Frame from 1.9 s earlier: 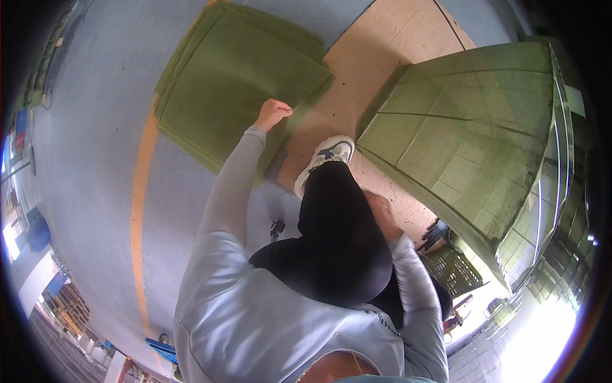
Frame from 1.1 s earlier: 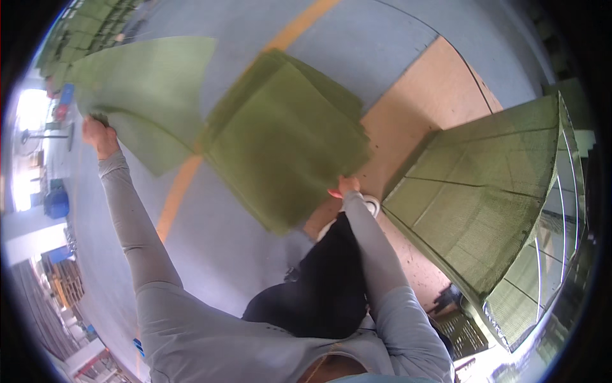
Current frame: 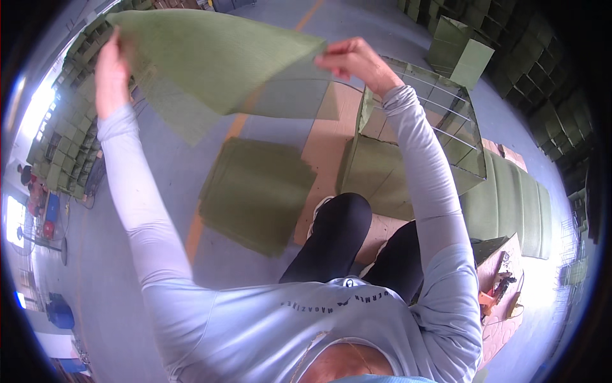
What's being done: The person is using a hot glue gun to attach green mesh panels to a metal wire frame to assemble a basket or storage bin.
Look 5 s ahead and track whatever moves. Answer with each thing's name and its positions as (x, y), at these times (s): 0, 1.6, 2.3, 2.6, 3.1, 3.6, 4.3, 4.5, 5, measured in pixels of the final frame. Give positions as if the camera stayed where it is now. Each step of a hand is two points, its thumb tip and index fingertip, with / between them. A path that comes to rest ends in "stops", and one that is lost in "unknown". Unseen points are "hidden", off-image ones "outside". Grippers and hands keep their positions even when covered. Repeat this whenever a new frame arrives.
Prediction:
green mesh panel: (220, 67) (425, 100) (438, 59) (472, 75) (451, 114) (416, 108) (415, 118) (418, 118) (422, 114)
left hand: (118, 33)/(134, 24) (361, 43)/(364, 45) (362, 15)/(367, 16) outside (355, 70)/(363, 67) (354, 81)/(349, 85) (347, 88)/(343, 98) (347, 98)/(341, 106) (347, 91)/(343, 96)
right hand: (320, 55)/(325, 55) (479, 149)/(481, 142) (503, 129)/(505, 126) (573, 103)/(571, 95) (519, 39)/(517, 33) (455, 53)/(451, 48) (487, 133)/(484, 147) (485, 153)/(483, 166) (490, 174)/(485, 187)

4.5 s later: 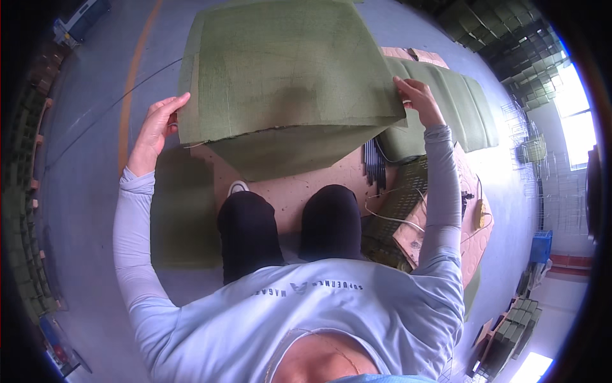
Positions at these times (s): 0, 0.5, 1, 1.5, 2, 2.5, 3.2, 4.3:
left hand: (186, 93)/(186, 103) (182, 84)/(183, 90) (186, 90)/(186, 96) (190, 103)/(194, 106) (195, 112)/(197, 113) (191, 114)/(192, 116) (194, 112)/(198, 116) (199, 139)/(192, 132)
right hand: (396, 78)/(397, 92) (409, 102)/(407, 117) (416, 108)/(413, 115) (416, 114)/(411, 118) (421, 113)/(418, 115) (417, 111)/(410, 115) (411, 94)/(410, 105) (409, 118)/(408, 125)

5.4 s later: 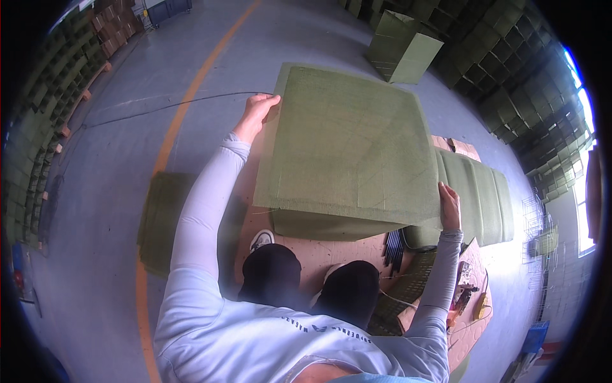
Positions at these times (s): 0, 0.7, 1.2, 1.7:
green mesh panel: (349, 142) (340, 152) (335, 157) (340, 175)
left hand: (278, 95)/(278, 99) (317, 67)/(315, 61) (310, 67)/(305, 69) (299, 52)/(298, 47)
right hand: (442, 183)/(434, 186) (394, 90)/(394, 80) (392, 89)/(394, 88) (416, 85)/(418, 79)

